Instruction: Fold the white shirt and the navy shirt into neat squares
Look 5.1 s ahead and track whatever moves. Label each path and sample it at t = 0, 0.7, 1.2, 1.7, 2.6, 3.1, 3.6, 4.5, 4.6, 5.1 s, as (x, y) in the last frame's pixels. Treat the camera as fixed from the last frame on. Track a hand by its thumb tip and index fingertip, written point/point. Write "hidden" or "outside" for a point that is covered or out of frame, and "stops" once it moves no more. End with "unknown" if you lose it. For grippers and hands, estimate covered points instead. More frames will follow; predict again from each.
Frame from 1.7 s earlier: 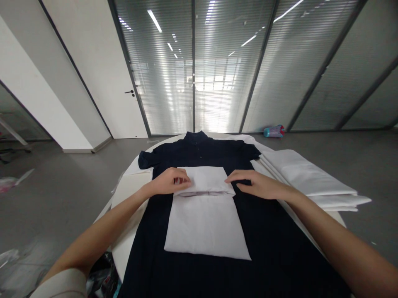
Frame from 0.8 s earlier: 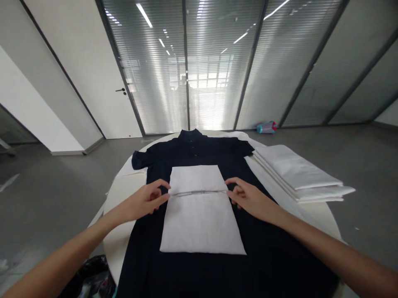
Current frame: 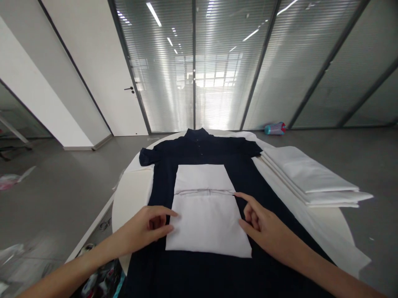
white shirt: (206, 209) (207, 210) (207, 210) (207, 210) (202, 206) (196, 187) (202, 180) (202, 175) stops
left hand: (175, 227)/(179, 217) (200, 211)/(208, 194) (211, 200)/(209, 179) (203, 186)/(204, 170) (202, 193)/(215, 190) unknown
right hand: (238, 220)/(231, 196) (221, 203)/(215, 194) (216, 190)/(210, 189) (208, 180)/(204, 169) (209, 251)/(208, 243) (210, 180)/(200, 178) (207, 162)/(212, 163) (220, 170)/(223, 174) (221, 171)/(224, 175) (220, 167)/(222, 171)

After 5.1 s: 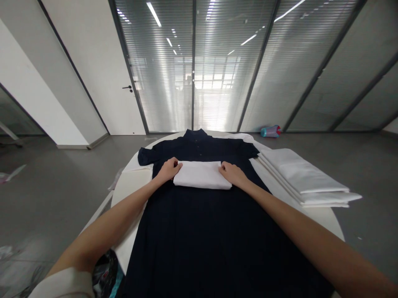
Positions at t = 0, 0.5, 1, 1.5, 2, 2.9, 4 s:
left hand: (181, 164)/(179, 166) (187, 166)/(182, 168) (187, 177)/(191, 173) (193, 181)/(202, 171) (202, 165)/(204, 156) (203, 168)/(194, 156) (183, 175)/(186, 154)
right hand: (219, 167)/(221, 171) (216, 168)/(220, 169) (232, 177)/(228, 177) (222, 180)/(219, 176) (198, 158)/(198, 152) (203, 164)/(209, 156) (218, 160)/(220, 152)

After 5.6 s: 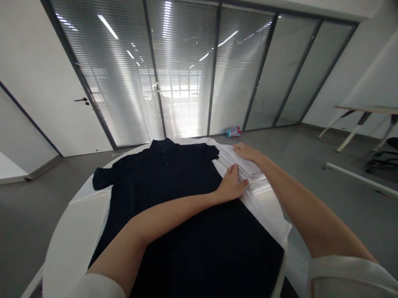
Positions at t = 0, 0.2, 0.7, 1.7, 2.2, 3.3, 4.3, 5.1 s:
navy polo shirt: (193, 232) (193, 232) (193, 232) (193, 232) (193, 232) (160, 220) (165, 218) (163, 221)
left hand: (247, 178)/(240, 166) (246, 175)/(245, 183) (254, 177)/(253, 179) (170, 174)/(168, 164) (118, 170)/(114, 168) (94, 168)/(89, 168) (123, 169)/(122, 168) (125, 173)/(122, 168)
right hand: (233, 148)/(232, 145) (233, 146)/(232, 144) (233, 148)/(233, 145) (212, 147)/(215, 143) (184, 159)/(188, 155) (185, 160)/(188, 156) (142, 187)/(137, 179) (145, 171)/(142, 171)

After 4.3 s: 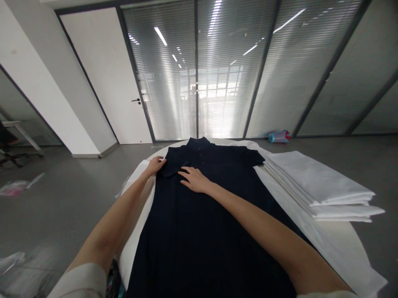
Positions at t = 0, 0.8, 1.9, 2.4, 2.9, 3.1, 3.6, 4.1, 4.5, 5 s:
left hand: (166, 161)/(164, 159) (167, 164)/(165, 160) (179, 157)/(176, 153) (189, 160)/(186, 155) (189, 160)/(186, 155) unknown
right hand: (181, 180)/(177, 172) (185, 166)/(182, 165) (173, 178)/(172, 176) (242, 151)/(243, 150) unknown

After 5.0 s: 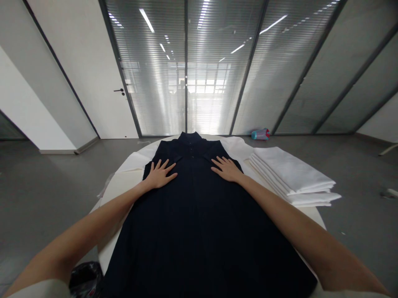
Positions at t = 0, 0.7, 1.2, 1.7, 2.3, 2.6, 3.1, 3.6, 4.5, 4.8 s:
navy polo shirt: (199, 212) (199, 212) (199, 212) (201, 206) stops

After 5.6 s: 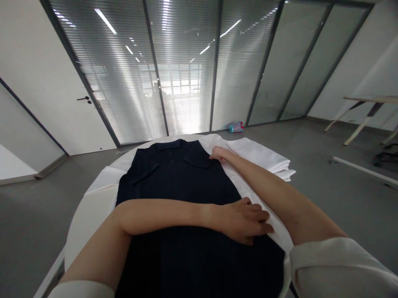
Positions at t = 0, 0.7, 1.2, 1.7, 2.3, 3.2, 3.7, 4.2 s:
navy polo shirt: (183, 195) (168, 209) (165, 211) (164, 213) (163, 211) (162, 213) stops
left hand: (255, 239)/(268, 231) (199, 264)/(199, 262) (192, 285)/(195, 273) outside/(191, 292) (190, 296)/(181, 288) outside outside/(189, 291) outside/(237, 258)
right hand: (208, 160)/(213, 158) (176, 164)/(176, 162) (172, 166)/(172, 165) (171, 159)/(177, 160) (173, 153)/(175, 151) (161, 154)/(166, 153) (182, 178)/(179, 168) (187, 174)/(187, 163)

